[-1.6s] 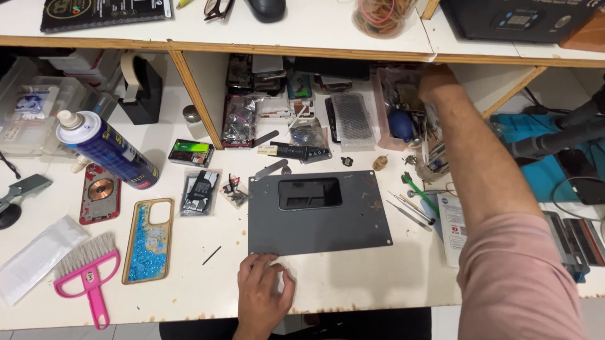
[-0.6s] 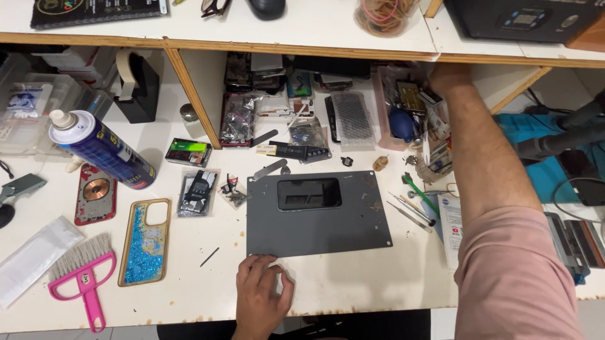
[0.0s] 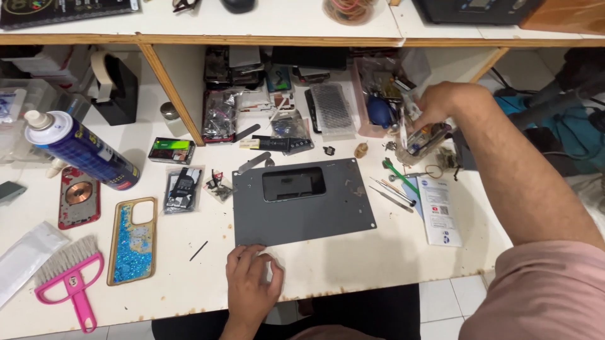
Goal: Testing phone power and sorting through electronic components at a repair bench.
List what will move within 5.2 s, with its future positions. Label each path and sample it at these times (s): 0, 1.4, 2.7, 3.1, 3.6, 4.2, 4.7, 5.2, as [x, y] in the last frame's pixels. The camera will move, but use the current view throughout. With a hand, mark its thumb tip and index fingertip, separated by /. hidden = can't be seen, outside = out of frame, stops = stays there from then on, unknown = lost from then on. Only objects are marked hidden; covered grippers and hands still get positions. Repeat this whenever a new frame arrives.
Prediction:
black smartphone: [294, 183] [294, 183] [294, 183] [294, 183] [294, 186] [291, 187] [293, 188] [283, 196]
clear screwdriver holder with screwdrivers: [422, 141] [422, 141] [471, 151] [506, 193] [495, 200] [486, 200] stops
flat white packet with QR code: [440, 212] [440, 212] [440, 212] [440, 212] [440, 212] [439, 210] [425, 208] [347, 215]
left hand: [272, 261]/[271, 258] [267, 241]/[242, 223] [272, 253]/[265, 242] [274, 249]/[266, 237] [300, 206]/[294, 169] [301, 210]/[282, 191] [303, 209]/[286, 180] [286, 218]/[277, 186]
right hand: [407, 132]/[424, 108] [361, 222]/[373, 206] [437, 162]/[456, 148] [474, 205]/[501, 206] [470, 209]/[507, 199] [429, 233]/[449, 227] [433, 225]/[437, 215] [360, 230]/[364, 210]

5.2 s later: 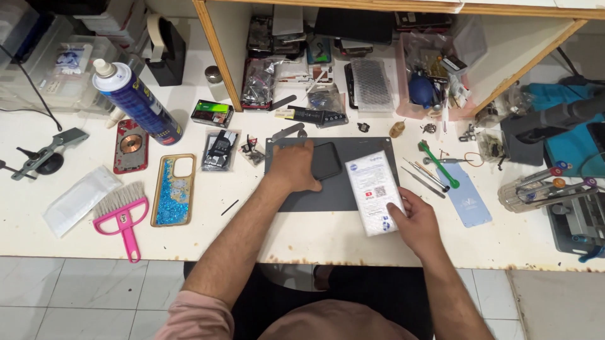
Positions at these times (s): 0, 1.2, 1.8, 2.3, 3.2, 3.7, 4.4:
black smartphone: [314, 164] [336, 179] [301, 187] [194, 183] [120, 210] [175, 191] [179, 188]
flat white packet with QR code: [375, 194] [341, 177] [310, 182] [204, 181] [128, 205] [179, 186] [187, 183]
blue glitter floral phone case: [174, 190] [174, 190] [174, 190] [174, 190] [178, 192] [300, 194] [361, 164]
left hand: [315, 185]/[309, 154] [316, 184]/[310, 150] [322, 184]/[282, 160] [217, 182]/[173, 154] [148, 200]/[98, 184] [195, 189]/[155, 176] [239, 180]/[211, 167]
right hand: [388, 205]/[394, 188] [349, 187]/[344, 172] [324, 217]/[316, 182] [340, 217]/[338, 191] [192, 222]/[184, 222] [336, 215]/[332, 205] [387, 205]/[387, 196]

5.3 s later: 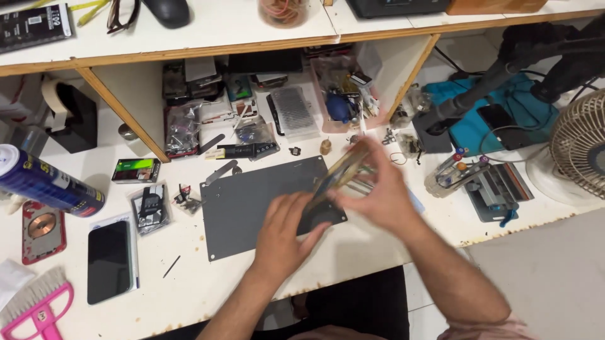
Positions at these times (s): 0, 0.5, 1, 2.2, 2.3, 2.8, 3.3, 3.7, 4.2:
left hand: [327, 224]/[312, 193] [275, 273]/[260, 263] [275, 281]/[259, 270] [269, 271]/[256, 260] [268, 273]/[256, 262] [235, 270]/[229, 261] [241, 271]/[229, 257] [240, 269]/[227, 259] [239, 265]/[225, 257]

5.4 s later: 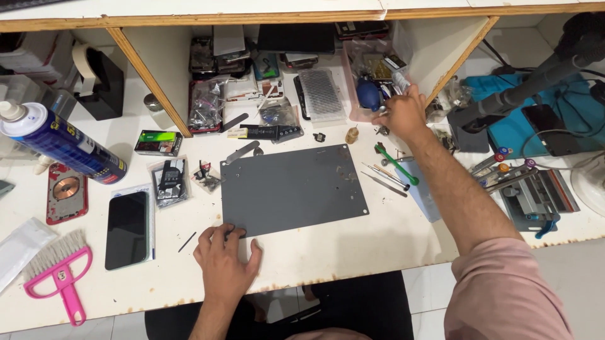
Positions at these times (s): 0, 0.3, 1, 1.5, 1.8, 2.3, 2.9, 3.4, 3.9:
pink plastic tray of tools: [376, 82] [376, 83] [380, 81] [386, 80] [397, 84] [392, 148] [295, 243] [287, 235] [282, 231]
white Original Accessories pouch: hidden hidden hidden hidden hidden [369, 96] [284, 182] [276, 198] [273, 194]
blue rubber air blower: [369, 94] [369, 94] [372, 86] [379, 89] [391, 100] [392, 185] [321, 289] [321, 264] [313, 266]
gold bank card: [379, 69] [379, 69] [383, 67] [391, 65] [401, 67] [388, 133] [291, 228] [287, 229] [282, 225]
phone screen panel with silver back: hidden hidden hidden hidden hidden [382, 131] [280, 231] [274, 231] [274, 226]
left hand: [254, 243]/[244, 235] [254, 245]/[244, 235] [253, 245]/[244, 236] [254, 244]/[244, 235] [254, 244]/[245, 235] [251, 244]/[245, 236] [243, 224]/[226, 203] [251, 233]/[231, 211] [240, 192]/[237, 190]
right hand: [370, 124]/[384, 118] [379, 121]/[387, 114] [384, 109]/[390, 111] [395, 114]/[402, 113] [413, 124]/[416, 123] [423, 200]/[423, 188] [367, 262]/[355, 252] [370, 233]/[356, 227] [370, 215]/[363, 208]

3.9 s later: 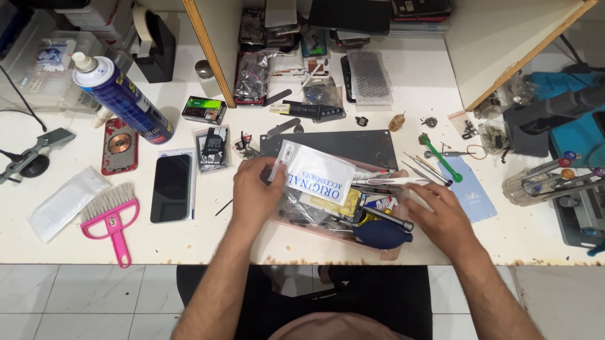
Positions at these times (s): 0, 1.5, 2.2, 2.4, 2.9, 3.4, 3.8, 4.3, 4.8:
white Original Accessories pouch: [314, 173] [362, 186] [367, 212] [365, 213] [366, 217] [352, 252] [344, 269] [219, 227] [79, 195]
left hand: [283, 167]/[278, 164] [335, 185]/[335, 170] [349, 192]/[354, 182] [346, 185]/[346, 185] [350, 191]/[354, 188] [354, 226]/[357, 235] [344, 250]/[352, 250] [188, 206]/[187, 197] [77, 178]/[52, 160]
right hand: [408, 207]/[401, 199] [390, 198]/[392, 187] [387, 178]/[385, 176] [392, 178]/[389, 177] [386, 184]/[384, 181] [359, 222]/[366, 236] [360, 250]/[357, 244] [409, 223]/[411, 212] [370, 251]/[376, 220]

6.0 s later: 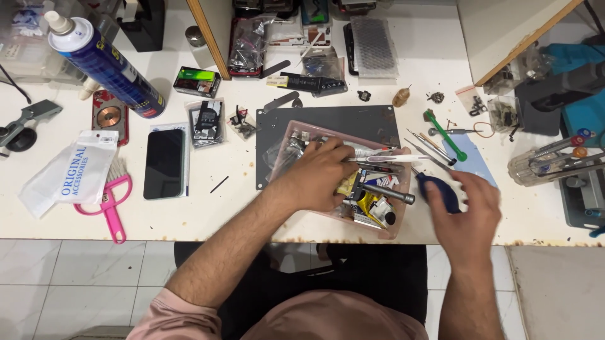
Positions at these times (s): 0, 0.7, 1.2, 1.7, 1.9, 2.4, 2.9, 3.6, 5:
phone screen panel with silver back: [346, 184] [346, 184] [339, 176] [339, 176] [335, 172] [311, 170] [290, 162] [367, 139] [433, 145]
left hand: [339, 203]/[354, 173] [298, 175]/[306, 144] [326, 159]/[321, 142] [326, 176]/[331, 145] [317, 170]/[320, 145] [303, 160]/[305, 136] [291, 158]/[288, 129] [294, 159]/[284, 144] [276, 173]/[269, 174]
right hand: [429, 184]/[449, 173] [347, 195]/[344, 161] [367, 201]/[375, 170] [361, 205]/[367, 172] [365, 198]/[366, 176] outside unknown

